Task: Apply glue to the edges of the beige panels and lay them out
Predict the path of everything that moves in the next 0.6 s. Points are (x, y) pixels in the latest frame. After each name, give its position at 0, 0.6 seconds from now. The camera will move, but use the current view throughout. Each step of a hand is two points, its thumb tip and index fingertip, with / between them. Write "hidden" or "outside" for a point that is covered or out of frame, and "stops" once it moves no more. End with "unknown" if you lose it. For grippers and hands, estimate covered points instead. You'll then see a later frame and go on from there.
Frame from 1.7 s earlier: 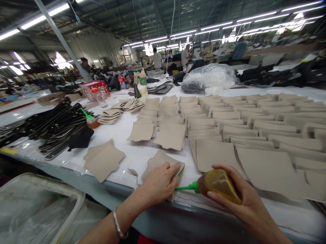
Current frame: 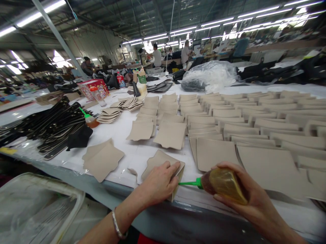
amber glue bottle with green nozzle: (223, 184) (226, 175)
right hand: (215, 188)/(219, 167) (217, 179)/(224, 162)

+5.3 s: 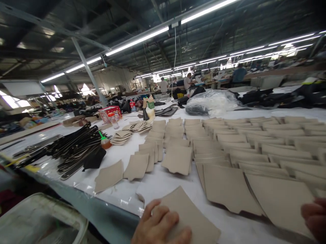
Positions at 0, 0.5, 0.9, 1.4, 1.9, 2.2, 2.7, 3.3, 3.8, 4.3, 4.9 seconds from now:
amber glue bottle with green nozzle: hidden hidden hidden (293, 224) (251, 209) (229, 202) (215, 201) (218, 197) (219, 205) (222, 203) (220, 221)
beige tabbed panel: (186, 218) (178, 199) (175, 199) (169, 196) (166, 191) (166, 190) (165, 190) (166, 190) (166, 192) stops
left hand: (176, 232)/(190, 229) (176, 205)/(180, 195) (187, 206)/(182, 193) (188, 207)/(183, 191) (176, 199)/(181, 195) (176, 196)/(186, 190) (177, 197)/(184, 194) (178, 198)/(184, 193) (178, 198)/(185, 191) stops

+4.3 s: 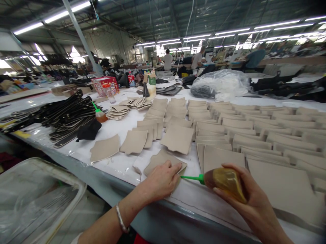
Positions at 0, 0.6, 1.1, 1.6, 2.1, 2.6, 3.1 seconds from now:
amber glue bottle with green nozzle: (224, 183) (219, 198) (221, 197) (218, 199) (224, 189) (227, 184) (226, 183)
right hand: (217, 188)/(223, 170) (213, 200)/(217, 179) (214, 201)/(220, 181) (213, 202)/(218, 182) (216, 196)/(222, 177) (218, 189)/(226, 172) (220, 187)/(227, 170)

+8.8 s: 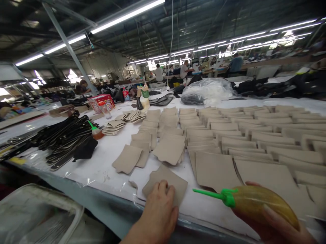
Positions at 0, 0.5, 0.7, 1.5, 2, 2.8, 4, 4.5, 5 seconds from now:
amber glue bottle with green nozzle: (260, 206) (258, 205) (244, 204) (223, 201) (225, 195) (225, 199) hidden hidden (221, 220)
left hand: (174, 208)/(176, 193) (174, 204)/(178, 192) (172, 192)/(180, 187) (177, 191)/(183, 185) (176, 191)/(182, 186) (176, 191)/(184, 184) (177, 190)/(182, 180) stops
right hand: (258, 206)/(250, 187) (254, 205)/(252, 184) (237, 202)/(242, 184) (214, 202)/(219, 181) (215, 198)/(222, 180) (217, 198)/(222, 181) unknown

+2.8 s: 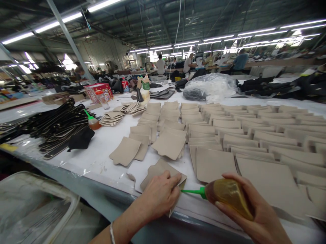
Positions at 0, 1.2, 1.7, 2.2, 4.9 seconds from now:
amber glue bottle with green nozzle: (228, 197) hidden hidden (223, 216) hidden
beige tabbed panel: (162, 179) (162, 181) (162, 181) (162, 180) (162, 150)
left hand: (176, 186)/(183, 179) (176, 185)/(181, 175) (177, 184)/(180, 174) (178, 184)/(181, 174) (147, 153)/(141, 152)

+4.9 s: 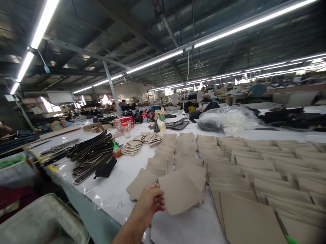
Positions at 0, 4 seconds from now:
left hand: (164, 192)/(159, 191) outside/(182, 242)

